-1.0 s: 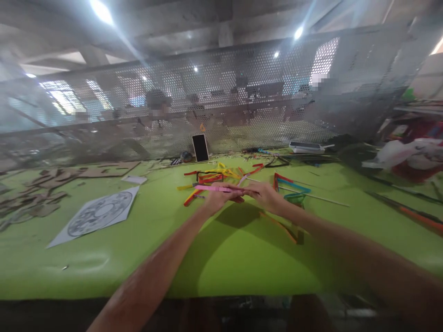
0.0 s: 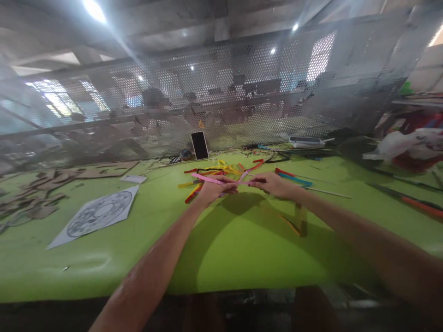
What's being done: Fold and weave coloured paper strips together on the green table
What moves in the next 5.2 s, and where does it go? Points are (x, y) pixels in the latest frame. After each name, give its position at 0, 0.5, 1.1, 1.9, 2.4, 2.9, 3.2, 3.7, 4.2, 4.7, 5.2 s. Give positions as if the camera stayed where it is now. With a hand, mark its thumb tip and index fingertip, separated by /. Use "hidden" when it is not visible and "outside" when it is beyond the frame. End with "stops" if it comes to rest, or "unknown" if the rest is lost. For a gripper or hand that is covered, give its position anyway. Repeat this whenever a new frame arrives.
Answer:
pink paper strip: (216, 182) (219, 180) (220, 181) (233, 183) (220, 180) (229, 182) (231, 184) (237, 186) (222, 185) stops
left hand: (238, 184)/(236, 184) (234, 184)/(233, 183) (234, 184)/(232, 184) (245, 186)/(244, 185) (246, 187)/(244, 187) (247, 187)/(245, 186) (248, 185)/(246, 187) (249, 187)/(248, 187) (245, 186)/(245, 186) (242, 183)/(242, 185) (245, 187)/(245, 188)
right hand: (248, 185)/(248, 188) (249, 185)/(247, 186) (250, 184)/(248, 187) (244, 187)/(244, 195) (245, 187)/(243, 194) (246, 188)/(245, 193) (248, 189)/(246, 193) (252, 189)/(249, 194) (251, 188)/(248, 193) (249, 189)/(251, 198) (253, 190)/(253, 197)

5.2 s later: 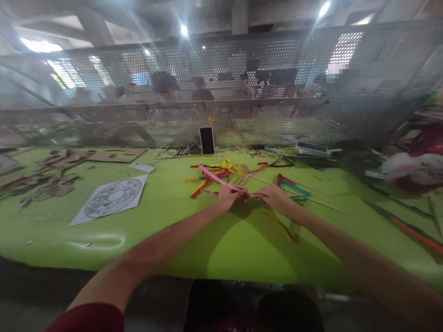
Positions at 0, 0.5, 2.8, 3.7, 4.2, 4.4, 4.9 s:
pink paper strip: (225, 184) (226, 189) (250, 219) (246, 221) (238, 200) (238, 199) (237, 208)
left hand: (248, 190)/(247, 191) (250, 194)/(250, 195) (251, 203)/(248, 217) (249, 207)/(245, 218) (250, 207)/(250, 209) (250, 202)/(249, 202) (249, 207)/(245, 216)
right hand: (255, 193)/(253, 199) (258, 196)/(255, 200) (291, 205)/(283, 206) unknown

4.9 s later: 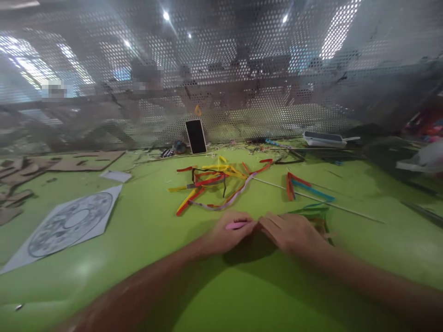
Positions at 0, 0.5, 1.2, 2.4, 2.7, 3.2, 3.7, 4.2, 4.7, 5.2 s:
pink paper strip: (239, 225) (244, 229) (242, 229) (250, 232) (249, 232) (249, 232) (251, 233) (246, 231) (246, 231) (250, 228)
left hand: (256, 224)/(252, 235) (258, 227)/(252, 238) (254, 225)/(249, 238) (261, 230)/(262, 236) (260, 230)/(265, 236) (261, 229)/(256, 242) (263, 230)/(256, 244) (261, 230)/(264, 242) (262, 227)/(261, 241) (260, 227)/(261, 239)
right hand: (269, 224)/(266, 228) (274, 229)/(257, 225) (273, 233)/(256, 228) (271, 230)/(266, 236) (271, 228)/(265, 237) (266, 227)/(268, 238) (269, 231)/(268, 241) (268, 229)/(265, 240) (269, 228)/(263, 238) (267, 228)/(262, 236)

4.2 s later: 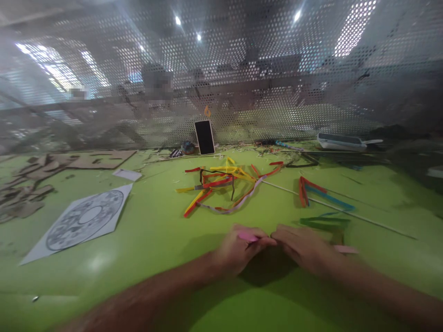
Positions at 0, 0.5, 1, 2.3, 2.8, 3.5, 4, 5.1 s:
pink paper strip: (255, 238) (255, 238) (259, 235) (255, 235) (254, 237) (271, 232) hidden (274, 237)
purple paper strip: (237, 205) (237, 205) (237, 205) (237, 205) (237, 205) (237, 205) (239, 201) (289, 199)
left hand: (273, 238)/(274, 251) (273, 235)/(272, 250) (270, 235)/(271, 247) (268, 235)/(263, 245) (270, 235)/(258, 251) (264, 227)/(254, 247) (236, 205)/(236, 204) (254, 215)/(254, 215)
right hand: (279, 238)/(276, 249) (280, 236)/(273, 246) (278, 236)/(272, 244) (278, 237)/(276, 240) (281, 237)/(279, 240) (281, 233)/(274, 234) (282, 226)/(261, 222) (293, 216)/(285, 190)

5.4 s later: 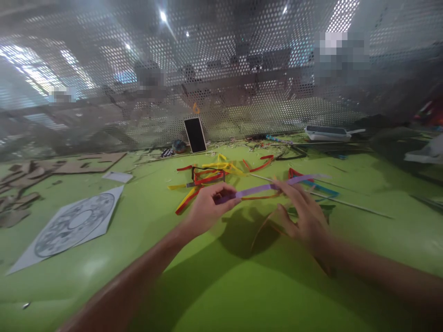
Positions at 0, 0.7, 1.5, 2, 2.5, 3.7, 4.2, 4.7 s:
pink paper strip: (263, 226) (263, 229) (256, 208) (259, 209) (242, 215) (274, 212) (263, 211) (272, 221)
purple paper strip: (267, 188) (254, 201) (243, 196) (247, 201) (244, 215) (233, 213) (224, 208) (225, 219)
orange paper strip: (324, 267) (324, 267) (324, 267) (324, 267) (324, 267) (324, 267) (324, 267) (327, 204)
left hand: (242, 200)/(237, 198) (244, 208)/(237, 216) (245, 200)/(233, 213) (249, 211)/(242, 224) (248, 223)/(245, 228) (246, 218)/(245, 220) (240, 210)/(239, 214) (247, 223)/(246, 220)
right hand: (280, 204)/(273, 180) (276, 207)/(266, 185) (272, 210)/(266, 205) (281, 217)/(272, 217) (267, 228)/(254, 221) (307, 237)/(290, 208) unknown

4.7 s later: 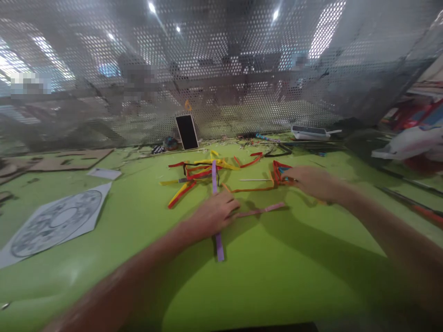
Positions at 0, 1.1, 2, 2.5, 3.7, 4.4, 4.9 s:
pink paper strip: (260, 211) (248, 190) (252, 199) (254, 199) (255, 198) (253, 200) (248, 203)
purple paper strip: (217, 210) (209, 176) stops
orange paper strip: (305, 189) (272, 150) (276, 153) hidden (268, 152) (253, 168) (257, 178)
green paper strip: hidden (265, 162) (262, 152) (261, 149) stops
left hand: (238, 213)/(237, 211) (240, 205)/(244, 198) (240, 211)/(244, 209) (241, 212)/(245, 211) (240, 213)/(243, 212) (243, 201)/(240, 190) (236, 192)/(228, 203)
right hand: (293, 177)/(282, 179) (310, 149)/(331, 142) (307, 155)/(314, 148) (305, 154)/(309, 152) (286, 164)/(284, 165) (282, 171)/(281, 169) (278, 182)/(270, 174)

